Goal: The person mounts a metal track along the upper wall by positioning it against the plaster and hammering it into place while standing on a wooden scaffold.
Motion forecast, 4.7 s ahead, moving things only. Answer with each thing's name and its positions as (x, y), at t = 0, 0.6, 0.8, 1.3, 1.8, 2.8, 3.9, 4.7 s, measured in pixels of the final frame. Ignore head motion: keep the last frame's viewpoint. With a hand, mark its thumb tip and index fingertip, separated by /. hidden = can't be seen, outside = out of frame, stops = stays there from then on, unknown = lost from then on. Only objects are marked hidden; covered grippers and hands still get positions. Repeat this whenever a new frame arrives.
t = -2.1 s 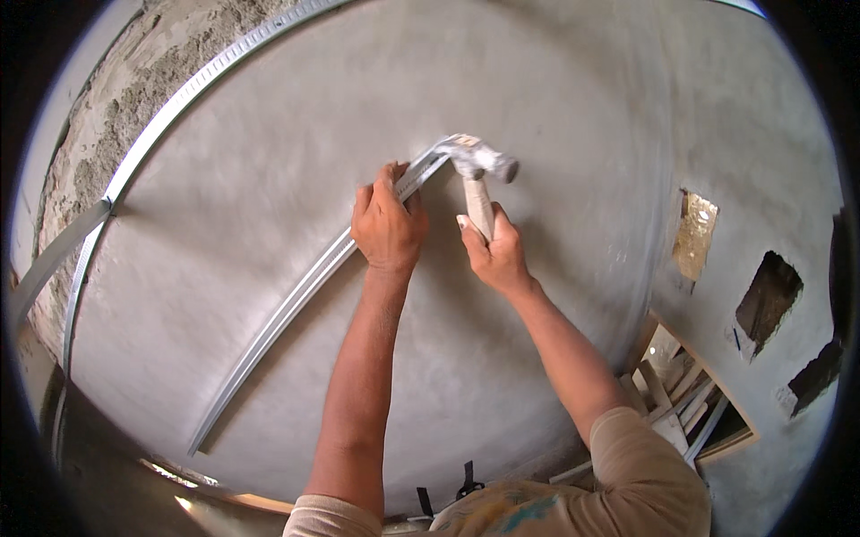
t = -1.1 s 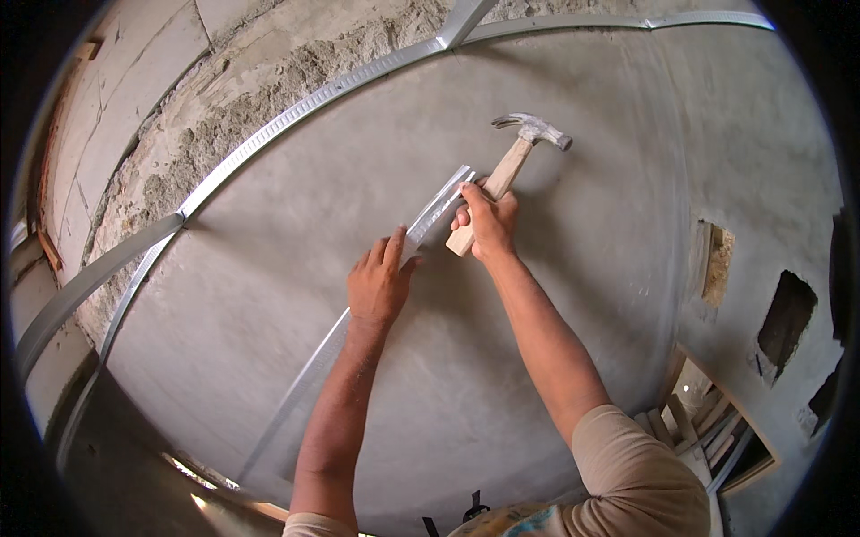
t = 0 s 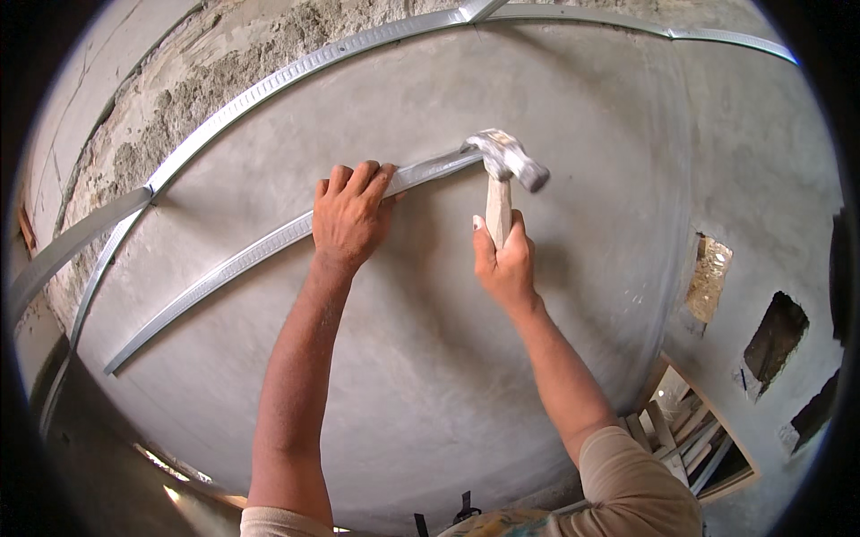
claw hammer with wooden handle: (499, 207) (510, 214) (507, 198) (485, 195) (577, 249) (638, 503) hidden (582, 466)
long silver metal channel: (285, 236) (282, 219) (284, 220) (281, 220) (267, 230) (419, 491) outside outside
left hand: (394, 196)/(391, 167) (402, 168)/(393, 125) (407, 177)/(401, 139) (404, 176)/(399, 142) (394, 178)/(394, 145) (445, 463)/(438, 451) (462, 523)/(445, 521) outside
right hand: (476, 223)/(493, 225) (482, 237)/(497, 241) (485, 222)/(501, 226) (459, 209)/(476, 211) (537, 273)/(542, 275) (628, 514)/(631, 517) (615, 492)/(619, 490) (592, 470)/(596, 466)

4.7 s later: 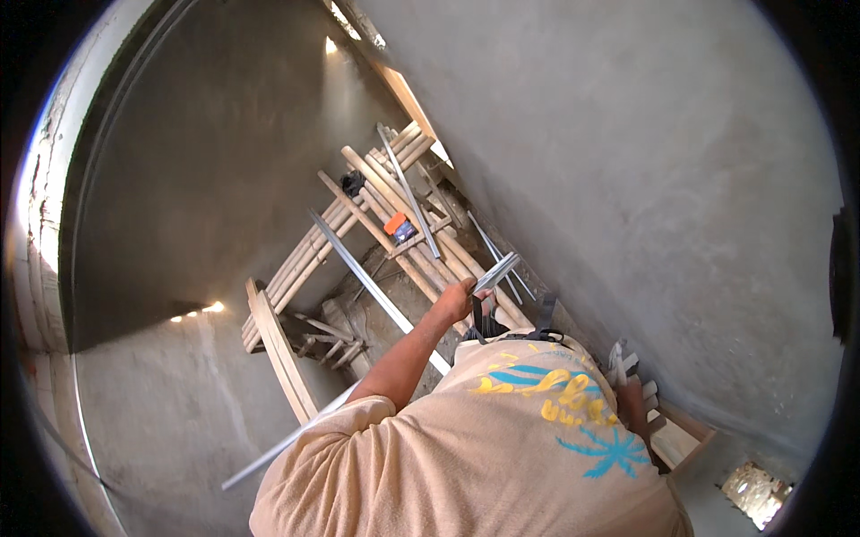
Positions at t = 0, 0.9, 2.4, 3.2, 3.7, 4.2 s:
claw hammer with wooden handle: (619, 372) (617, 330) (557, 300) (566, 347) (582, 355) (576, 351)
long silver metal channel: (383, 369) (276, 90) (452, 240) (504, 309) (524, 313) (514, 305)
left hand: (485, 292)/(475, 286) (302, 61)/(270, 60) (381, 200)/(403, 210) (434, 247)/(424, 255) (441, 249)/(432, 257) (442, 220)/(448, 231)
right hand: (616, 385)/(619, 388) (609, 347)/(617, 350) (544, 309)/(553, 308) (552, 352)/(559, 354) (570, 359)/(577, 362) (563, 356)/(571, 360)

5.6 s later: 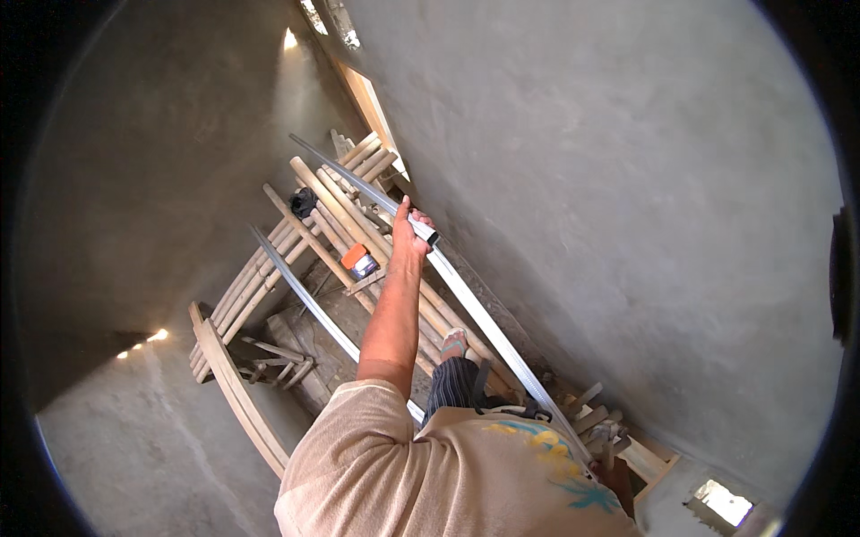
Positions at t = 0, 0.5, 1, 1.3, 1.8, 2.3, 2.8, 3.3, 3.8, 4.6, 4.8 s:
claw hammer with wooden handle: (607, 454) (609, 452) (614, 450) (615, 451) (620, 449) (626, 442) (631, 447) (630, 442) (632, 428) (657, 423) (662, 419)
long silver metal channel: (517, 365) (529, 370) (534, 370) (537, 369) (539, 369) (550, 384) (555, 395) (555, 396) (547, 380) (569, 360) (575, 370)
silver metal channel: (363, 187) (354, 190) (352, 197) (346, 192) (341, 189) (365, 199) (333, 180) (336, 161) (316, 163) (291, 117) (296, 140)
left hand: (404, 195)/(408, 213) (399, 202)/(405, 219) (399, 203)/(405, 218) (400, 202)/(407, 219) (393, 202)/(403, 219) (390, 210)/(403, 224) (391, 210)/(398, 224) (396, 209)/(401, 224) (414, 221)/(410, 233) (411, 179)/(415, 181) (400, 181)/(397, 193)
right hand: (593, 464)/(596, 462) (593, 463)/(597, 461) (598, 463)/(601, 460) (601, 464)/(604, 461) (604, 462)/(609, 459) (612, 453)/(618, 449) (618, 461)/(621, 457) (619, 455)/(619, 453) (617, 444)/(620, 439) (639, 436)/(645, 428) (646, 433)/(652, 429)

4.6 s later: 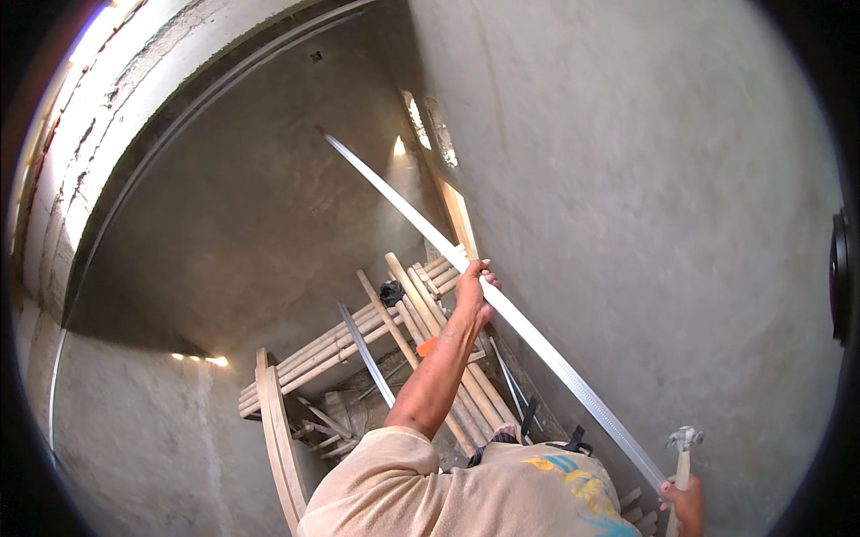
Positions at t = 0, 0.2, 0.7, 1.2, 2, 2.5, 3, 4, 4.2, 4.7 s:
claw hammer with wooden handle: (683, 474) (687, 466) (705, 476) (685, 506) outside hidden hidden (696, 533) outside outside
long silver metal channel: (591, 400) (594, 403) (631, 409) (629, 419) (637, 408) (613, 423) (601, 409) (646, 447) (664, 467) (650, 466)
silver metal channel: (406, 207) (410, 222) (419, 234) (412, 231) (402, 227) (368, 191) (351, 191) (410, 229) (463, 203) (442, 239)
left hand: (482, 259)/(485, 261) (475, 258)/(472, 266) (473, 251)/(478, 257) (456, 232)/(461, 242) (457, 253)/(448, 235) (428, 208)/(436, 218) (426, 213)/(427, 221) (475, 248)/(483, 261) (521, 253)/(536, 268) (490, 253)/(493, 264)
right hand: (664, 487)/(670, 482) (670, 481)/(676, 479) (689, 481)/(698, 486) (691, 483)/(688, 488) unknown

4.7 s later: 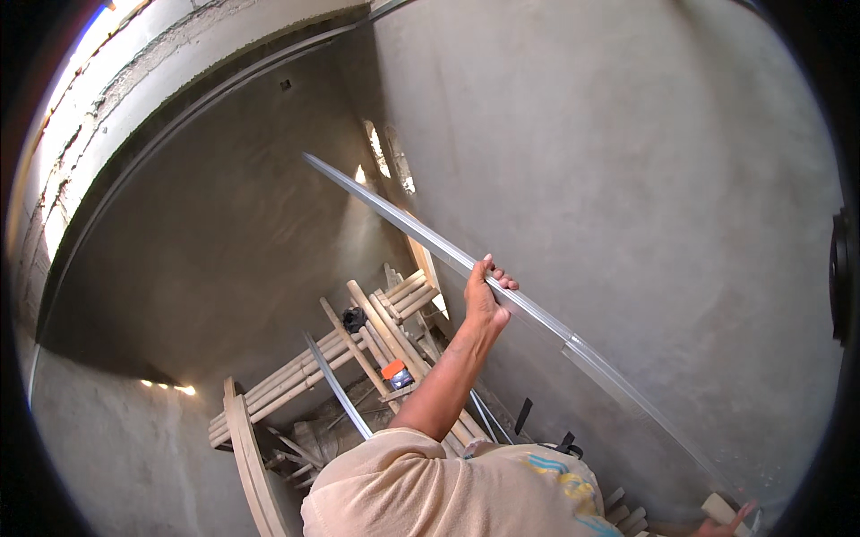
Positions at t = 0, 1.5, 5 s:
long silver metal channel: (658, 416) (660, 347) (696, 278)
silver metal channel: (443, 247) (473, 187) (487, 187)
left hand: (487, 255)/(490, 265) (479, 180)/(492, 193) (594, 217)/(599, 216)
right hand: (727, 499)/(741, 501) (744, 452)/(756, 443) unknown

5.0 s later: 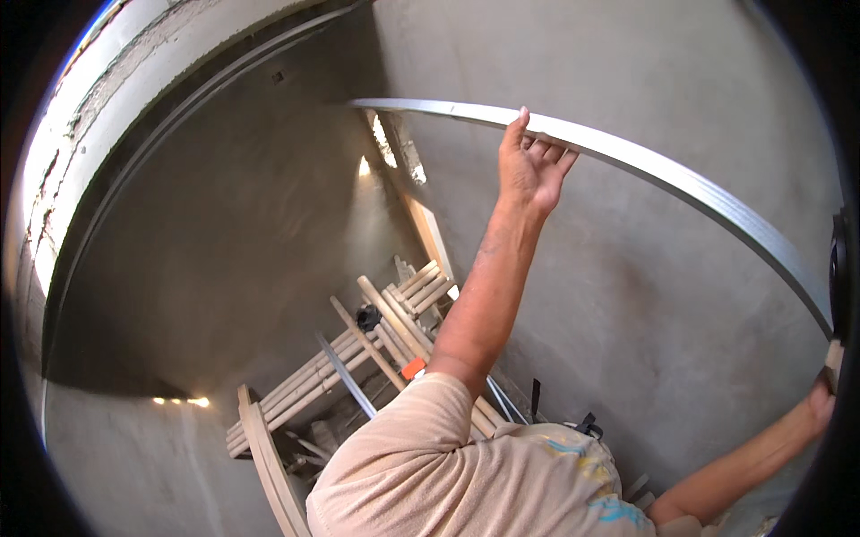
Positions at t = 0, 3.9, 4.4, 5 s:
long silver metal channel: (685, 184) (638, 301) (637, 246) (655, 259)
silver metal channel: (400, 105) (391, 167) (395, 121) (410, 127)
left hand: (532, 118)/(547, 126) (520, 209)/(530, 233) (589, 194)/(594, 202) (491, 137)/(499, 151)

